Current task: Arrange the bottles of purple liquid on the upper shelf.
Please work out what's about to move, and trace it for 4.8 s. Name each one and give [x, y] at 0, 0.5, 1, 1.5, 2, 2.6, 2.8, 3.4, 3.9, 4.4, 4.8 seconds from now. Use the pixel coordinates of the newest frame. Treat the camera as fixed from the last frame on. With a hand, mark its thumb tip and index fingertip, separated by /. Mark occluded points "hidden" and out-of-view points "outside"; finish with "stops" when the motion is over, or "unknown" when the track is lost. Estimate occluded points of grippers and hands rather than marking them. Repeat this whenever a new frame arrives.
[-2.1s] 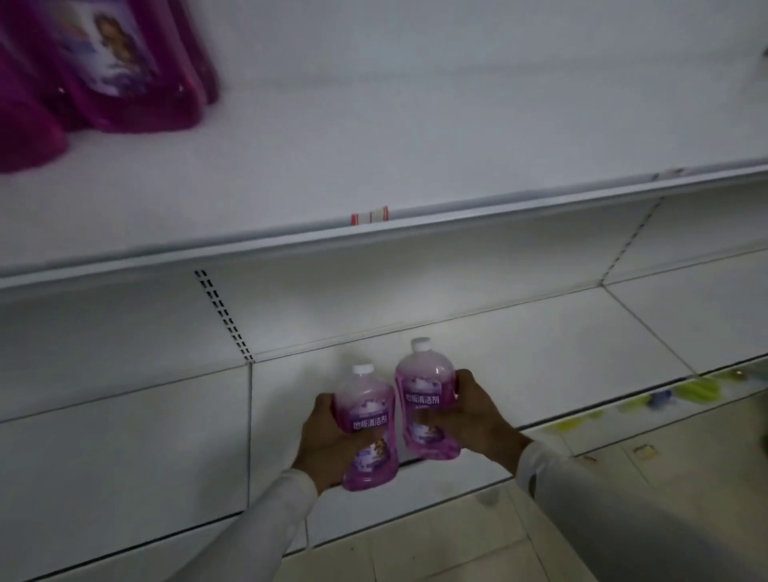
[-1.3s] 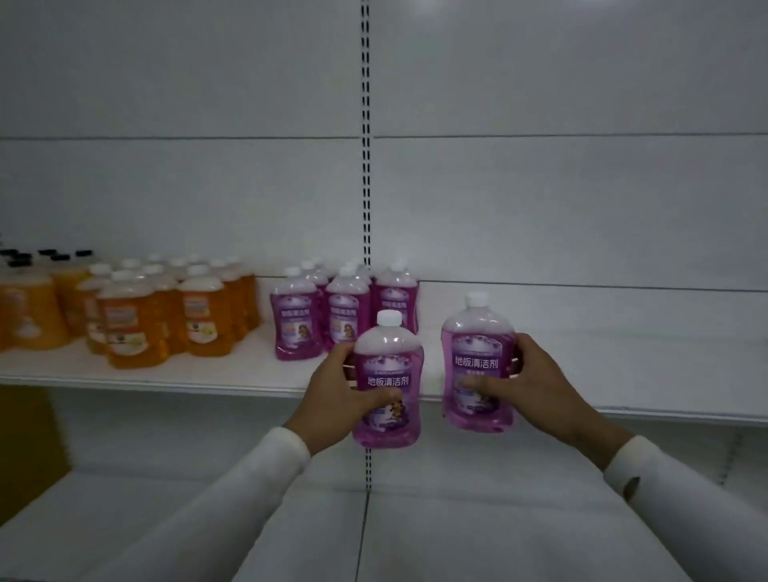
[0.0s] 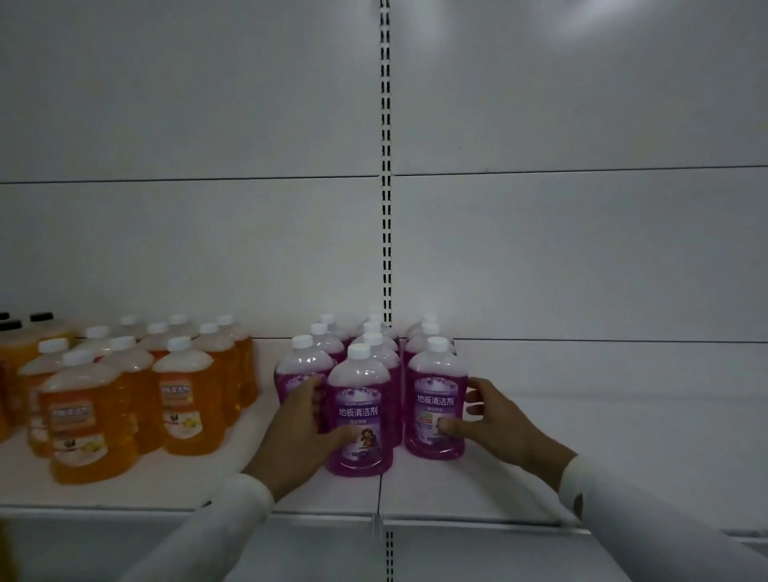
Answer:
left hand: [364, 431]/[345, 385] [410, 358]/[394, 335] [425, 370]/[403, 351] [419, 368]/[404, 353] [411, 330]/[405, 338] [407, 331]/[403, 332] [408, 333]/[401, 335] [418, 331]/[413, 333] [413, 350]/[410, 352] [397, 321]/[395, 326] [353, 354]/[355, 353]
right hand: [436, 423]/[457, 380] [457, 361]/[465, 331] [436, 383]/[444, 368] [433, 376]/[442, 362] [462, 332]/[463, 336] [453, 346]/[452, 351] [452, 347]/[448, 349] [454, 322]/[454, 332] [437, 373]/[440, 364] [445, 372]/[443, 356] [390, 353]/[391, 335]

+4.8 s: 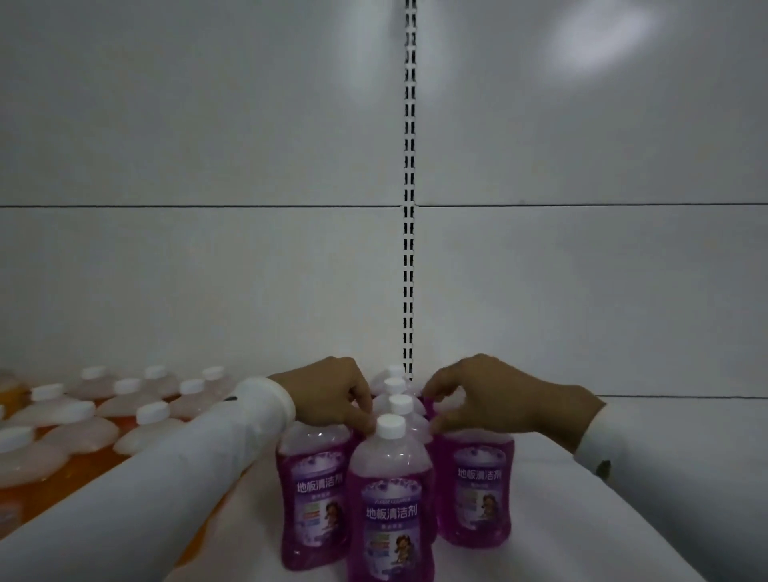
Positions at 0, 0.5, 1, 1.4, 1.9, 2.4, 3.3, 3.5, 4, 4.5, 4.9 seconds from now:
purple cleaner bottle: [317, 484] [317, 484] [317, 484] [317, 484] [317, 484] [317, 484] [320, 470] stops
left hand: [376, 423]/[378, 420] [368, 430]/[365, 422] [368, 431]/[369, 422] [374, 408]/[373, 400] [372, 485]/[352, 463] [379, 474]/[368, 450] [308, 438]/[309, 415] [307, 443]/[310, 416] [310, 443]/[312, 419] [309, 424]/[311, 388] [388, 475]/[368, 448]
right hand: [425, 424]/[422, 397] [412, 425]/[421, 414] [408, 431]/[416, 416] [414, 420]/[411, 399] [406, 497]/[415, 462] [409, 489]/[422, 456] [328, 446]/[357, 422] [330, 451]/[356, 421] [334, 448]/[356, 417] [340, 407]/[359, 376] [420, 487]/[431, 448]

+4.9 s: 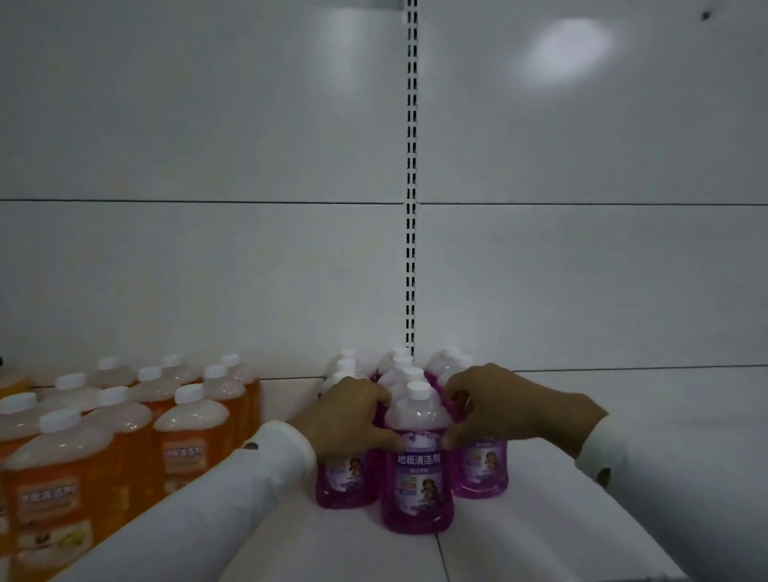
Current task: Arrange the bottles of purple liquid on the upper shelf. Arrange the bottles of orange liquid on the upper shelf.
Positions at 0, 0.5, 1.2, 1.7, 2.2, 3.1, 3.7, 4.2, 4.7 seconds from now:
orange bottle with white cap: [66, 498] [66, 498] [66, 498] [66, 498] [66, 498] [66, 498] [97, 482] [100, 480] [105, 473]
left hand: [412, 436]/[390, 417] [417, 439]/[393, 425] [165, 429]/[163, 412] [171, 401]/[172, 390] [169, 394]/[170, 391] [16, 450]/[32, 445] [69, 459]/[84, 434] [74, 453]/[93, 434] outside/[2, 430]
right hand: [440, 444]/[445, 414] [436, 450]/[437, 421] [206, 446]/[234, 395] [199, 447]/[216, 416] [202, 442]/[216, 410] [35, 480]/[92, 433] [85, 478]/[124, 430] [83, 482]/[129, 423] [4, 421]/[48, 382]

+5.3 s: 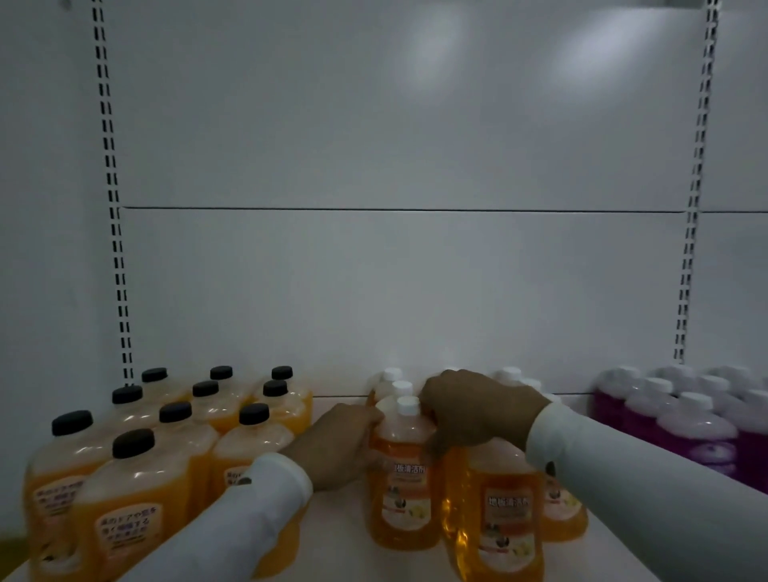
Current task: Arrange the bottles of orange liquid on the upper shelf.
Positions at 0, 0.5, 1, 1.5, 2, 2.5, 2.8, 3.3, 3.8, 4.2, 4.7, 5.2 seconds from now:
orange bottle with black cap: [254, 486] [254, 486] [254, 486] [254, 486] [254, 486] [256, 494] [263, 481] [264, 471] stops
left hand: [399, 455]/[389, 434] [368, 399]/[367, 382] [377, 394]/[368, 409] [379, 392]/[371, 409] [317, 361]/[321, 368] [222, 453]/[208, 442] [229, 435]/[218, 437] [232, 434]/[223, 429] [232, 428]/[239, 419] [238, 402]/[236, 412] [253, 403]/[251, 401] [252, 400]/[249, 400]
right hand: [421, 451]/[434, 418] [425, 378]/[424, 364] [412, 387]/[432, 388] [413, 388]/[418, 393] [355, 368]/[360, 362] [261, 488]/[283, 439] [273, 466]/[290, 429] [273, 455]/[289, 416] [270, 458]/[289, 421] [280, 414]/[300, 391] [301, 410]/[305, 414] [300, 413]/[305, 410]

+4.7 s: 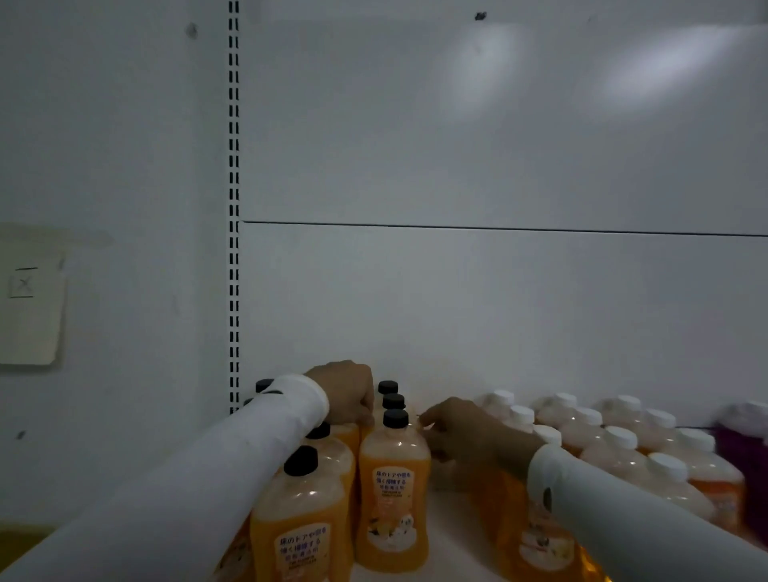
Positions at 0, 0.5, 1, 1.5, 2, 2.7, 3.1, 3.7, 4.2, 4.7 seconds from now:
orange bottle with black cap: [301, 540] [301, 540] [301, 540] [301, 540] [301, 540] [302, 538] [307, 526] [308, 524] [307, 521] [314, 518]
left hand: [373, 421]/[366, 419] [370, 418]/[363, 417] [373, 443]/[364, 438] [367, 441]/[360, 435] [312, 442]/[300, 442] [286, 493]/[301, 452] [286, 485]/[295, 452] [287, 488]/[296, 456] [287, 486]/[299, 439] [209, 508]/[203, 454]
right hand: [417, 431]/[417, 434] [416, 434]/[416, 430] [428, 457]/[423, 439] [408, 470]/[413, 443] [349, 451]/[363, 415] [308, 520]/[335, 460] [306, 507]/[334, 445] [304, 517]/[334, 444] [304, 514]/[339, 439] [273, 439]/[294, 396]

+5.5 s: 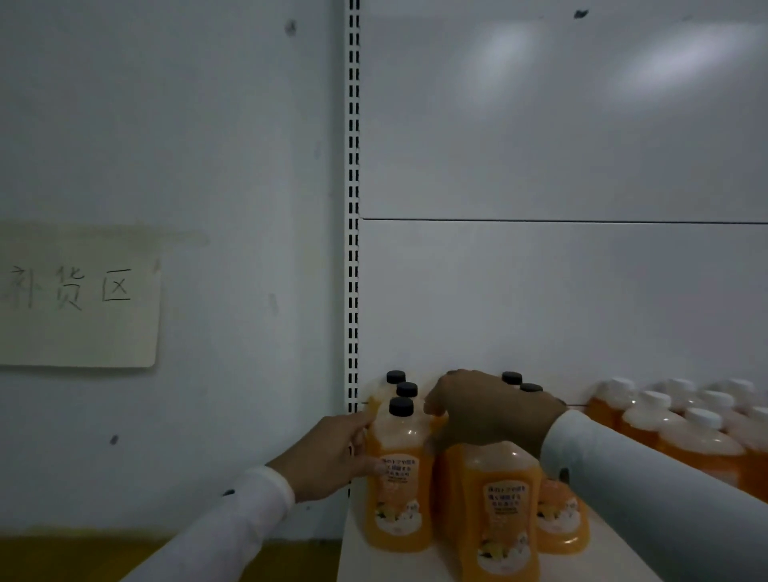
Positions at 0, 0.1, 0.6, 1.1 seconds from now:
left hand: [389, 459]/[388, 439] [390, 461]/[387, 441] [401, 455]/[395, 434] [370, 387]/[365, 400]
right hand: [418, 447]/[437, 418] [413, 454]/[436, 428] [423, 449]/[440, 421] [421, 379]/[424, 382]

